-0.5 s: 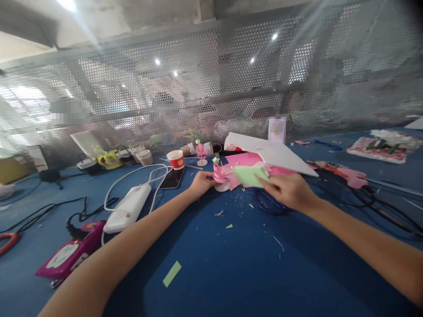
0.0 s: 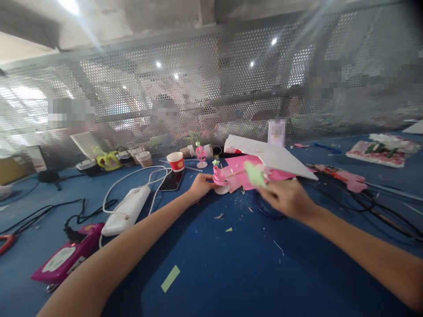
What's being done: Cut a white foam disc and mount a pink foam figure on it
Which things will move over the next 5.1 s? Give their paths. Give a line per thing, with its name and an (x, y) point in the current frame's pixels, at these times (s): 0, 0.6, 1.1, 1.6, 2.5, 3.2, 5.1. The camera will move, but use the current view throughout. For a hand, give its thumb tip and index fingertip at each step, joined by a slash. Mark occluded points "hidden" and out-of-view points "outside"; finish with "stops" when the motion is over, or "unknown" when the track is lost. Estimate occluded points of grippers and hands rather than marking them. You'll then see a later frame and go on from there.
light green foam sheet: (255, 175) (259, 166) (253, 176) (235, 199) (247, 178) (260, 166) (263, 169)
pink tiered foam figure on white disc: (219, 176) (219, 173) (219, 176) (220, 174) (202, 162) (217, 172) (218, 173)
left hand: (224, 184)/(223, 180) (224, 184)/(223, 181) (224, 184)/(223, 181) (224, 185)/(223, 181) (212, 169)/(209, 168) (222, 182)/(222, 176) (221, 183)/(220, 177)
right hand: (261, 188)/(273, 199) (264, 181)/(275, 193) (261, 187)/(271, 196) (258, 199)/(261, 203) (261, 186)/(273, 196) (267, 177)/(278, 191) (260, 186)/(270, 196)

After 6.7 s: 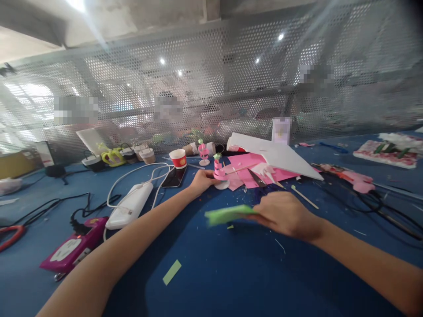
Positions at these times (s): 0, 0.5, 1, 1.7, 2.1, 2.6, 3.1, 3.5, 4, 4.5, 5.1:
light green foam sheet: (230, 214) (261, 165) (238, 195) (236, 195) (230, 210) (263, 164) (227, 216) (230, 211) (267, 167) (243, 181) (241, 183)
pink tiered foam figure on white disc: (219, 171) (219, 171) (219, 172) (219, 172) (219, 171) (218, 170) (219, 171) (219, 170) (219, 170) (218, 169) (209, 154)
left hand: (223, 183)/(223, 176) (224, 182)/(224, 176) (223, 183)/(223, 176) (223, 182)/(223, 177) (223, 182)/(223, 177) (223, 182)/(223, 177) (223, 182)/(222, 177) (223, 182)/(222, 177) (223, 182)/(223, 177) (222, 180)/(222, 175) (211, 166)/(211, 163)
right hand: (256, 202)/(267, 208) (265, 182)/(279, 196) (259, 197)/(272, 205) (258, 200)/(269, 208) (256, 199)/(266, 206) (263, 184)/(273, 196) (253, 206)/(265, 212) (256, 202)/(268, 209) (264, 181)/(273, 194) (250, 188)/(262, 187) (248, 187)/(251, 185)

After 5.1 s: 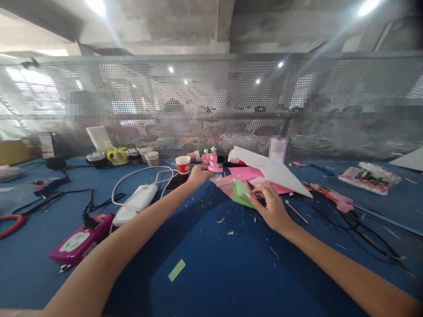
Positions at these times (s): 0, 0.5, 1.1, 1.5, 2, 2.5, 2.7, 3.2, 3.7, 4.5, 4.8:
right hand: (250, 197)/(252, 195) (248, 198)/(250, 199) (247, 200)/(250, 202) (247, 201)/(250, 203) (248, 202)/(250, 204) (249, 206)/(249, 205) stops

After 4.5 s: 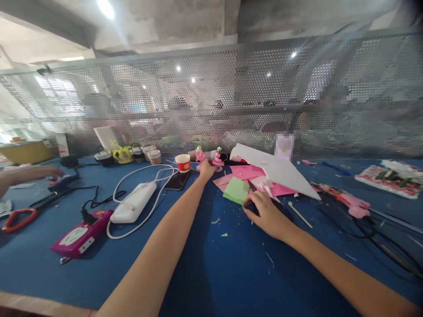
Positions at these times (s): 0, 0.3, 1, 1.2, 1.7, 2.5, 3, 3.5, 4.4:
pink tiered foam figure on white disc: (218, 159) (218, 161) (219, 160) (220, 161) (222, 161) (223, 158) (220, 158) (221, 157) (231, 179)
left hand: (218, 168)/(213, 162) (219, 170)/(213, 161) (220, 171)/(214, 162) (221, 169)/(213, 163) (218, 165)/(214, 162) (219, 171)/(212, 161) (217, 171)/(210, 162) (219, 170)/(212, 157) (231, 201)/(226, 180)
right hand: (247, 208)/(246, 207) (246, 208)/(246, 207) (246, 209)/(246, 207) (247, 209)/(246, 207) (246, 208)/(246, 207) (217, 157)/(220, 162) (216, 158)/(218, 160) (217, 153)/(220, 158) (225, 179)/(230, 178)

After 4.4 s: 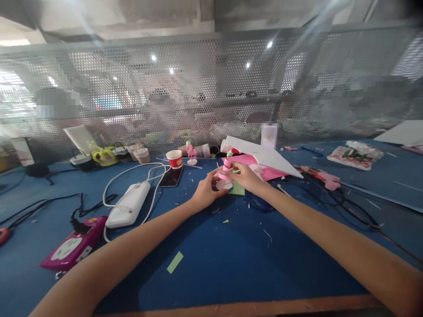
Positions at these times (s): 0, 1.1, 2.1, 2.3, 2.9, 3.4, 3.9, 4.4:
pink tiered foam figure on white disc: (225, 171) (240, 174) (235, 171) (234, 171) (217, 168) (214, 174) stops
left hand: (227, 191)/(221, 172) (229, 192)/(224, 171) (228, 192)/(224, 174) (229, 193)/(224, 175) (216, 188)/(211, 170) (214, 194)/(211, 179) (212, 197)/(211, 169) (212, 197)/(211, 171)
right hand: (220, 171)/(224, 170) (228, 177)/(233, 177) (228, 181)/(229, 171) (228, 181)/(230, 171) (211, 175)/(214, 167) (209, 181)/(212, 173) (209, 182)/(211, 175) (210, 182)/(212, 178)

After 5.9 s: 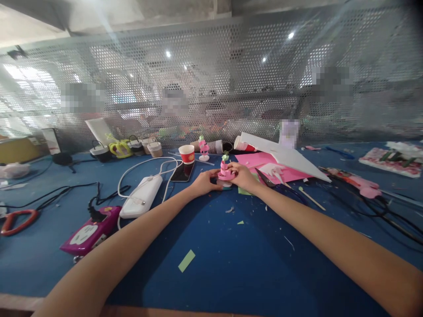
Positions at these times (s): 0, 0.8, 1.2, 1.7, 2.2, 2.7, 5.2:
pink tiered foam figure on white disc: (225, 170) (228, 171) (228, 171) (227, 172) (227, 170) (226, 168) (225, 151)
left hand: (224, 190)/(225, 172) (223, 190)/(225, 172) (223, 190)/(225, 171) (224, 191)/(226, 172) (223, 190)/(225, 172) (223, 187)/(223, 171) (224, 162)/(219, 156)

